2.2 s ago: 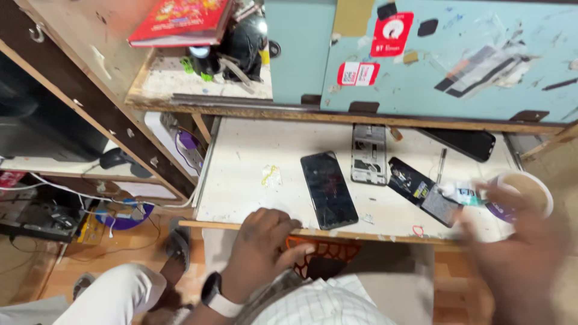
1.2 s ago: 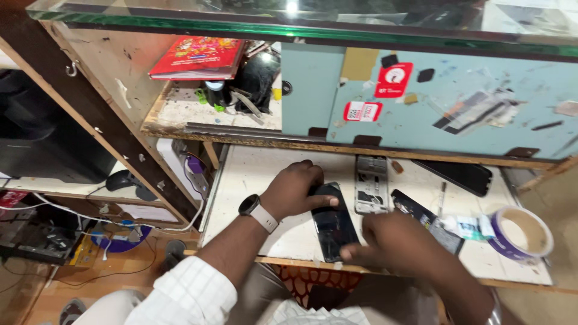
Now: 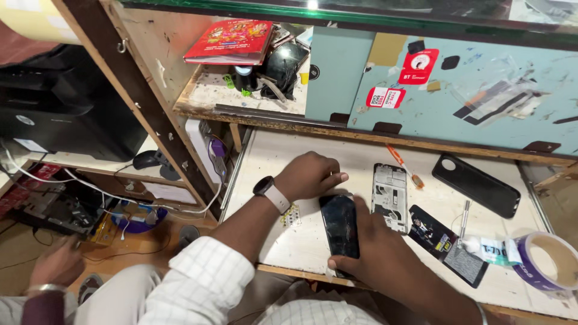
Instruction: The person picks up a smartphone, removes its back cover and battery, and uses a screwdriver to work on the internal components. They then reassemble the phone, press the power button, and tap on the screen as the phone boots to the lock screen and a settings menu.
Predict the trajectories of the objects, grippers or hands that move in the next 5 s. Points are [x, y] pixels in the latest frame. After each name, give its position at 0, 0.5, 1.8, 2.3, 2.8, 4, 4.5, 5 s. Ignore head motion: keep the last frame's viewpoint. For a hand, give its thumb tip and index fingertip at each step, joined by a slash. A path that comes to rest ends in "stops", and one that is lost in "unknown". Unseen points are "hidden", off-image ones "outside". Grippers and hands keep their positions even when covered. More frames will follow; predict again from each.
black smartphone: [340, 230] [335, 171] [323, 169] [331, 179] [334, 198] hidden hidden [346, 200]
left hand: [348, 180]/[332, 181] [338, 151]/[334, 156] [332, 152]/[318, 156] [338, 153]/[328, 160] [345, 167]/[346, 195] [146, 248]/[166, 238] [121, 278]/[117, 268] [342, 191]/[342, 196]
right hand: [329, 260]/[357, 192] [334, 188]/[339, 181] [352, 208]/[336, 179] [350, 207]/[336, 189] [353, 194]/[373, 171] [320, 167]/[335, 153] unknown

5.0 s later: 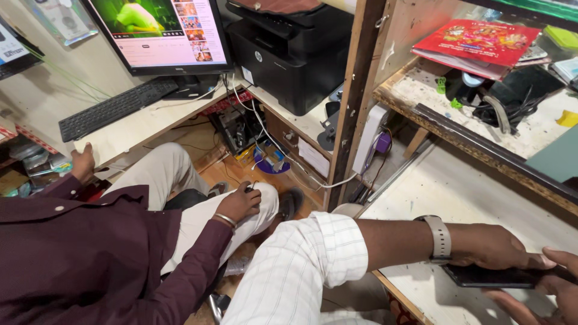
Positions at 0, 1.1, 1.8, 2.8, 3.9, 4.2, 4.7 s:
black smartphone: [501, 276] [487, 271] [492, 276] [491, 270] [487, 270] [492, 271] [489, 274]
left hand: [501, 263]/[494, 267] [530, 245]/[516, 270] [544, 271]/[508, 291] [561, 255]/[512, 285] [545, 266]/[518, 284] [549, 263]/[528, 290] [554, 267]/[525, 292]
right hand: [497, 289]/[532, 288] [482, 286]/[501, 281] [522, 295]/[576, 291] [518, 284]/outside [527, 281]/[562, 279] [529, 279]/[569, 279] [537, 282]/[568, 286]

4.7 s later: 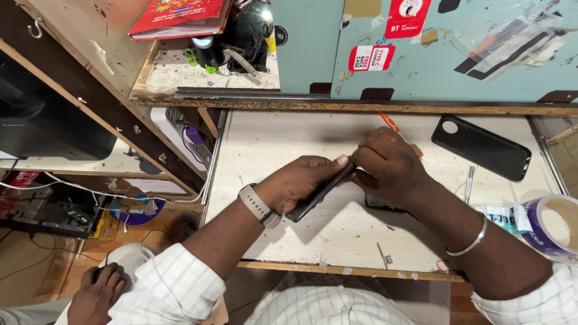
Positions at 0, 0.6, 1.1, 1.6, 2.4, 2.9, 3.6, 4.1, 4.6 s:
black smartphone: [321, 190] [324, 179] [320, 177] [325, 179] [314, 156] [308, 153] [308, 167] [325, 171] [320, 161]
dark phone back cover: hidden hidden hidden hidden hidden [335, 150] [346, 181] [344, 207] [344, 207]
left hand: [345, 156]/[347, 183] [337, 147]/[337, 172] [341, 148]/[337, 168] [349, 164]/[344, 171] [305, 121]/[320, 130] [300, 117]/[332, 131] [310, 138]/[316, 137] [321, 169]/[327, 142] [312, 156]/[318, 135]
right hand: [348, 171]/[359, 162] [318, 212]/[319, 205] [319, 213]/[317, 210] [316, 227]/[312, 221] [319, 209]/[326, 164] [337, 185]/[331, 164] [343, 166]/[356, 144] [339, 172]/[336, 149] [353, 160]/[361, 150]

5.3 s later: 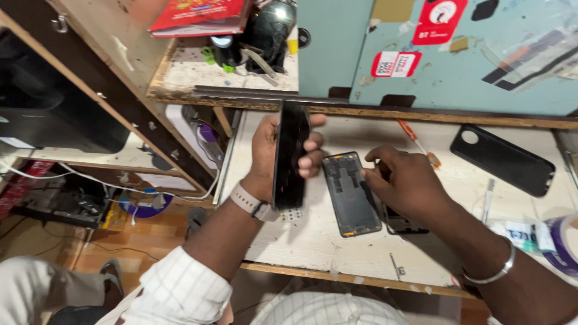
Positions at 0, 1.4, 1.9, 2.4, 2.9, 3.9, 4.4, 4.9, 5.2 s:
black smartphone: [291, 155] [349, 186] [351, 185] [345, 186] [336, 198] [346, 201] [354, 194] stops
silver phone mid-frame: [403, 218] [400, 199] [398, 216] stops
left hand: [290, 113]/[331, 113] [333, 145]/[333, 159] [335, 164]/[325, 150] [322, 161]/[325, 150] [321, 163]/[325, 150] [337, 171]/[334, 156] [345, 163]/[340, 149] stops
right hand: [363, 176]/[372, 162] [378, 152]/[382, 160] [387, 152]/[399, 154] [431, 143]/[459, 158] [400, 161]/[408, 147] [373, 175]/[374, 167] [382, 159]/[378, 154] [378, 167]/[379, 155] [369, 166]/[366, 150]

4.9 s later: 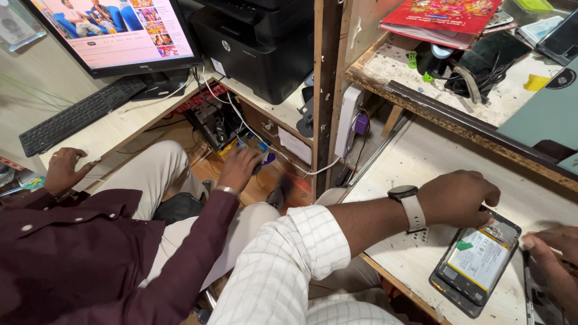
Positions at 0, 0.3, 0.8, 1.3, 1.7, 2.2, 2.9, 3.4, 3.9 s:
black smartphone: [479, 254] [479, 254] [478, 255] [474, 259] [469, 255] [469, 254] [470, 251] [462, 222] [460, 243]
left hand: [489, 222]/[490, 205] [488, 222]/[488, 207] [491, 221]/[489, 205] [494, 218]/[491, 202] [472, 209]/[480, 206] [481, 214]/[468, 197] [487, 217]/[465, 202] [488, 186]/[479, 186] [490, 214]/[477, 200]
right hand: [521, 246]/[530, 235] [510, 240]/[516, 221] [536, 234]/[528, 219] [515, 244]/[530, 234] [530, 246]/[535, 236] [531, 241]/[544, 235] [480, 293]/[502, 220] [531, 247]/[540, 218] [515, 251]/[519, 224]

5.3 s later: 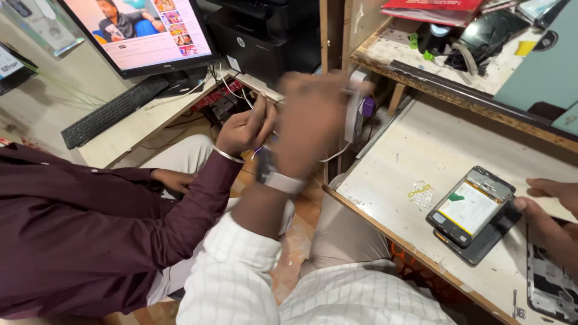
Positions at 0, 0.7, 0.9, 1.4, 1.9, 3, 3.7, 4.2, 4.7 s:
black smartphone: [471, 206] [471, 206] [470, 204] [467, 225] stops
silver precision screwdriver: hidden outside outside [540, 198] [529, 203] [523, 202] stops
left hand: [358, 109]/[367, 95] [509, 198]/[500, 167] [475, 206]/[469, 173] [469, 229]/[486, 200] [468, 229]/[487, 199] [469, 229]/[488, 199] [474, 225]/[488, 197] [480, 218]/[491, 208] [473, 221]/[490, 206]
right hand: [515, 204]/[529, 192] [571, 196]/outside [570, 198]/outside [519, 215]/[562, 175] [515, 219]/[547, 178] [517, 213]/[530, 178] [513, 210]/[536, 170] [510, 213]/[534, 168] [510, 214]/[539, 165]

